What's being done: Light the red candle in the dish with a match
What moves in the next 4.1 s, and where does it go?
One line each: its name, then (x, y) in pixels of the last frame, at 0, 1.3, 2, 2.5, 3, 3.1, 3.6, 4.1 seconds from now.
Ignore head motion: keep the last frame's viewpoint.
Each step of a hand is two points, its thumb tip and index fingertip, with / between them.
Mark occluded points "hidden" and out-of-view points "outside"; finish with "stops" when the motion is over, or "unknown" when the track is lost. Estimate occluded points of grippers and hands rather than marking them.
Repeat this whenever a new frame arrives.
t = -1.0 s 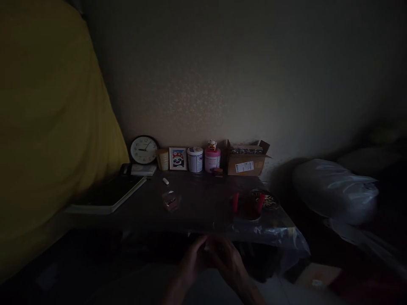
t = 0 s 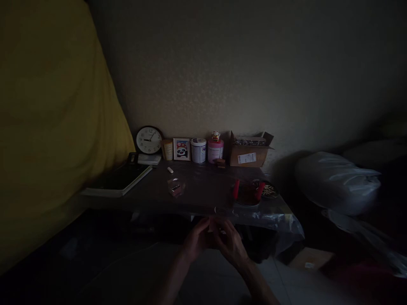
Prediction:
small brown matchbox: (213, 227) (213, 226) (215, 225) (215, 225) (212, 236) (212, 237) stops
left hand: (209, 220)/(214, 220) (211, 219)/(219, 218) (212, 221)/(219, 218) (212, 221)/(220, 218) (212, 226)/(217, 227) (212, 227)/(218, 229) stops
right hand: (216, 231)/(211, 220) (219, 231)/(213, 218) (220, 231)/(214, 219) (218, 230)/(213, 219) (221, 228)/(215, 226) (220, 231)/(213, 227) (220, 232)/(215, 233) (221, 233)/(216, 235)

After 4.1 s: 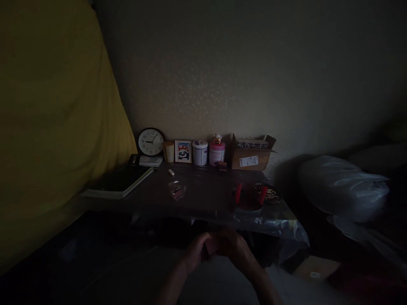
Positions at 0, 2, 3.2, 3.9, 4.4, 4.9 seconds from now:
small brown matchbox: (211, 246) (213, 247) (207, 234) (208, 234) (209, 231) (214, 229)
left hand: (212, 234)/(219, 236) (215, 234)/(222, 232) (206, 223)/(210, 219) (205, 220)/(208, 223) (210, 221)/(212, 220) (215, 224)/(216, 220)
right hand: (222, 239)/(217, 240) (224, 241)/(220, 241) (216, 234)/(218, 235) (210, 239)/(210, 241) (218, 232)/(218, 235) (231, 224)/(233, 228)

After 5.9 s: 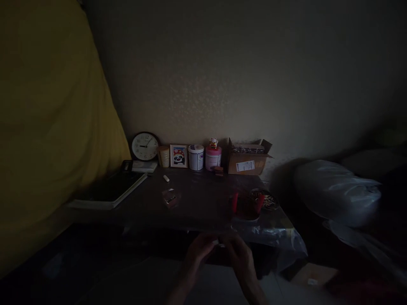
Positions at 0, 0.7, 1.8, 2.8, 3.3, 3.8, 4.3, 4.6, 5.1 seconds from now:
small brown matchbox: (213, 242) (212, 242) (217, 242) (218, 236) (192, 237) (197, 229) (195, 226) stops
wooden matchstick: (221, 240) (221, 240) (226, 242) (244, 226) (258, 222) (253, 222) (253, 222) (251, 212) (246, 198)
left hand: (214, 241)/(217, 235) (213, 242)/(217, 233) (216, 241)/(220, 235) (214, 237)/(214, 233) (185, 238)/(188, 233) (196, 228)/(197, 224) (195, 225)/(197, 221) stops
right hand: (224, 240)/(222, 241) (224, 242)/(220, 238) (230, 238)/(226, 239) (252, 229)/(246, 226) (263, 227)/(259, 225) (260, 227)/(257, 225) (259, 226)/(257, 225) (258, 216)/(257, 215) (251, 200)/(251, 201)

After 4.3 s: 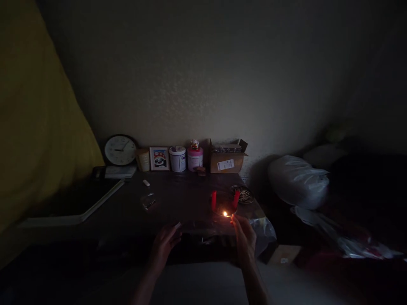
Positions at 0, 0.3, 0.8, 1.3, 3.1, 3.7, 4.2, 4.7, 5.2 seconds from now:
wooden matchstick: (229, 216) (227, 207) (222, 195) (219, 191) (235, 205) (224, 222) (288, 226) (260, 220) (246, 196)
right hand: (234, 219)/(233, 218) (232, 210)/(232, 209) (227, 196)/(227, 197) (223, 193)/(223, 193) (231, 200)/(229, 209) (228, 221)/(229, 225) (274, 223)/(271, 231) (262, 221)/(263, 222) (247, 197)/(246, 198)

